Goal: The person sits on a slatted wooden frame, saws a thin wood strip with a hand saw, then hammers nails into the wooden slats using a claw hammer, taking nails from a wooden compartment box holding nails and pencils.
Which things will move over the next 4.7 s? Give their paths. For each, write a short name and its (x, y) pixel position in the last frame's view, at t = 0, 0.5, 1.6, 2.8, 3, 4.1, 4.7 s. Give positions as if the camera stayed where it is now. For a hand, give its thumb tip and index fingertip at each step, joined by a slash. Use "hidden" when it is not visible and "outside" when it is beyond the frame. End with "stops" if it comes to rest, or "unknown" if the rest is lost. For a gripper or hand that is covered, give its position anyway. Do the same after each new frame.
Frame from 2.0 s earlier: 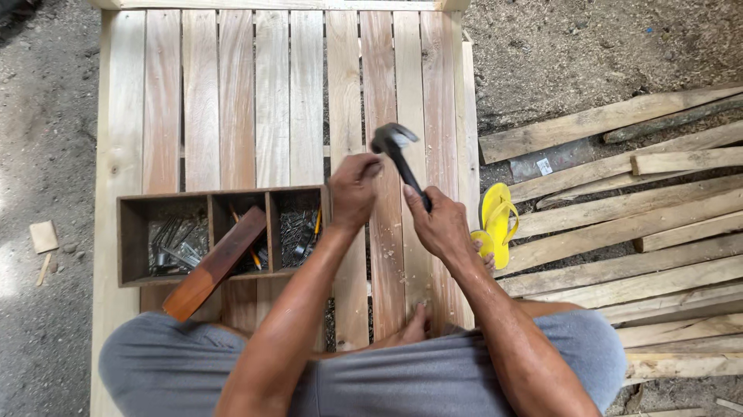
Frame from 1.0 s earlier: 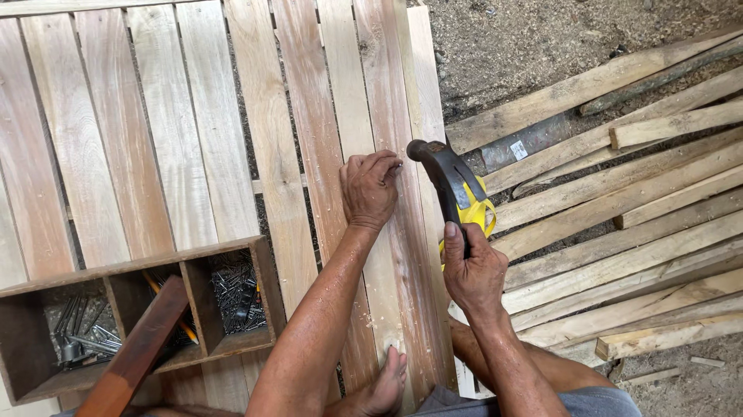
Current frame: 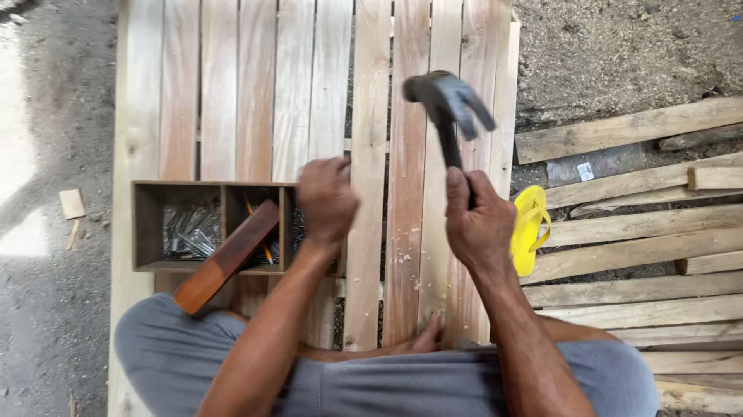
claw hammer with black handle: (448, 141) (378, 168) (468, 163) (366, 182) (375, 183) (462, 175) (485, 174)
left hand: (338, 179)/(347, 164) (326, 200)/(329, 200) (414, 151)/(422, 138) (318, 196)/(322, 195) (333, 188)/(331, 190) (425, 144)/(427, 142) (437, 153)/(441, 150)
right hand: (452, 175)/(456, 194) (387, 194)/(401, 208) (469, 186)/(471, 213) (374, 207)/(390, 224) (382, 205)/(400, 220) (464, 200)/(470, 223) (484, 198)/(486, 220)

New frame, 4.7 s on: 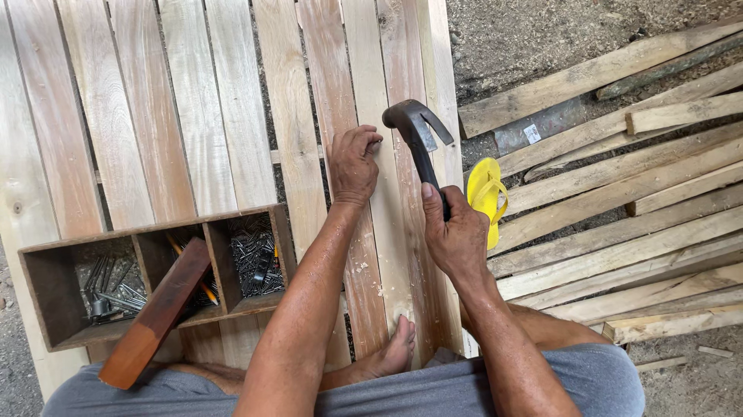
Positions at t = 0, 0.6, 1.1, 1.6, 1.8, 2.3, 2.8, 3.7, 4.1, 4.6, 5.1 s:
claw hammer with black handle: (423, 162) (412, 174) (368, 157) (319, 190) (336, 152) (353, 120) (348, 137) (391, 144) (390, 165) (389, 167) (360, 148)
wooden compartment box of nails and pencils: (160, 276) (160, 276) (160, 276) (170, 247) (159, 174) (152, 51) stops
reddish-brown rectangular block: (156, 313) (156, 313) (156, 313) (162, 282) (152, 209) (146, 84) (137, 80) stops
left hand: (375, 143)/(378, 139) (378, 142)/(379, 137) (305, 172)/(305, 159) (245, 219)/(236, 213) (239, 160)/(236, 156) (262, 55)/(266, 45) (259, 29)/(266, 32) (333, 144)/(337, 142) (347, 148)/(346, 144) (348, 145)/(347, 142) (296, 160)/(289, 145)
right hand: (426, 190)/(434, 209) (413, 193)/(427, 209) (372, 181)/(391, 197) (327, 208)/(350, 225) (339, 179)/(360, 196) (354, 141)/(373, 169) (355, 150)/(377, 179) (398, 168)/(415, 188) (398, 190)/(412, 200) (390, 190)/(404, 197) (366, 172)/(387, 185)

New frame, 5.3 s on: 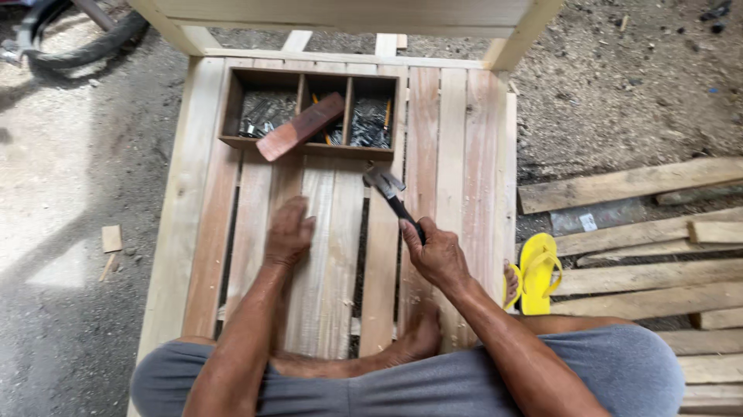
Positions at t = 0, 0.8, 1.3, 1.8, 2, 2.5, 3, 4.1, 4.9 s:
claw hammer with black handle: (398, 207) (379, 214) (396, 217) (392, 216) (386, 216) (388, 216) (413, 215) (419, 221) (421, 206)
left hand: (313, 211)/(311, 195) (355, 211)/(341, 187) (368, 130)/(369, 120) (372, 129)/(371, 136) (369, 128)/(367, 133) (381, 117)/(378, 117) (363, 152)/(370, 143) (387, 198)/(393, 191) (377, 124)/(380, 119)
right hand: (403, 223)/(416, 238) (379, 224)/(396, 232) (400, 228)/(425, 240) (395, 225)/(409, 248) (387, 226)/(403, 249) (390, 229)/(405, 251) (418, 228)/(432, 252) (422, 237)/(436, 252) (421, 221)/(432, 240)

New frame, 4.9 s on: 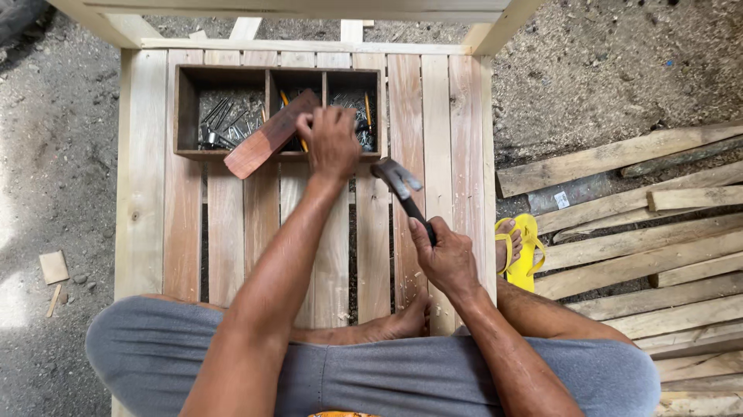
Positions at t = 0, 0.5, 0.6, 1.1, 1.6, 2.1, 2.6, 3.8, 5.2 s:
claw hammer with black handle: (410, 206) (390, 200) (392, 197) (386, 197) (381, 202) (378, 211) (375, 217) (365, 218) (373, 212)
reddish-brown rectangular block: (272, 134) (272, 134) (272, 134) (272, 134) (272, 134) (272, 134) (272, 134) (272, 134) (258, 102)
small steel nail: hidden hidden hidden (323, 187) (331, 179) (337, 194) (339, 196) hidden hidden
left hand: (353, 116)/(355, 110) (349, 114)/(357, 105) (352, 108)/(358, 104) (319, 174)/(320, 177) (324, 173)/(328, 168) (331, 199)/(336, 193) (337, 197)/(340, 193) (333, 197)/(334, 186) (350, 102)/(359, 101)
right hand: (412, 224)/(423, 240) (395, 219)/(406, 237) (398, 216)/(408, 234) (391, 215)/(405, 235) (388, 222)/(400, 241) (385, 230)/(398, 250) (382, 238)/(394, 250) (373, 236)/(391, 250) (376, 224)/(390, 234)

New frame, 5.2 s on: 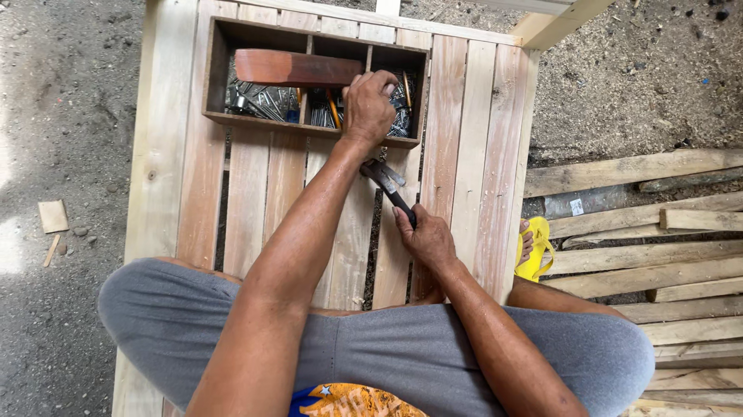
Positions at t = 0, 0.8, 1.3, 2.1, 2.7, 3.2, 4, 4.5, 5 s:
claw hammer with black handle: (396, 198) (402, 192) (318, 177) (228, 153) (210, 168) (292, 173) (440, 142) (431, 143) (452, 141)
small steel nail: hidden hidden (179, 140) (192, 160) (198, 159) hidden hidden hidden hidden
left hand: (390, 80)/(399, 81) (392, 83)/(393, 93) (171, 137)/(174, 133) (191, 157)/(192, 156) (196, 160)/(198, 157) (225, 139)/(225, 124) (374, 115)/(373, 109) (401, 99)/(393, 99) (412, 94)/(412, 83)
right hand: (398, 211)/(410, 223) (404, 205)/(415, 219) (322, 195)/(339, 208) (229, 176)/(255, 191) (207, 187)/(233, 198) (300, 194)/(323, 208) (445, 164)/(446, 192) (436, 171)/(436, 193) (451, 163)/(449, 195)

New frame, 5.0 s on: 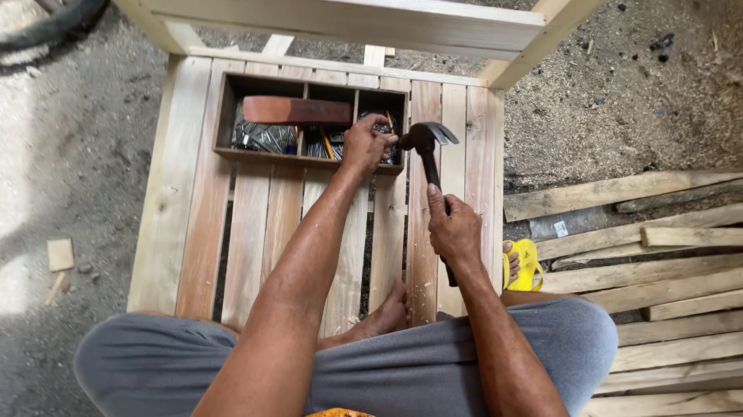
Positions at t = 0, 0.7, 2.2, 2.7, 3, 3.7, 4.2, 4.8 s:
claw hammer with black handle: (431, 169) (364, 202) (356, 222) (381, 239) (383, 228) (391, 222) (389, 222) (354, 182)
small steel nail: hidden hidden hidden hidden hidden (315, 170) (329, 198) (347, 211)
left hand: (394, 132)/(394, 123) (294, 184)/(300, 183) (320, 193)/(317, 183) (375, 151)/(377, 154) (385, 145)/(385, 140) (309, 167)/(315, 159) (323, 195)/(324, 188) (345, 214)/(348, 206)
right hand: (430, 188)/(432, 218) (369, 219)/(381, 237) (364, 239)/(383, 255) (385, 248)/(401, 262) (389, 241)/(406, 259) (398, 236)/(420, 258) (385, 254)/(412, 263) (344, 210)/(349, 210)

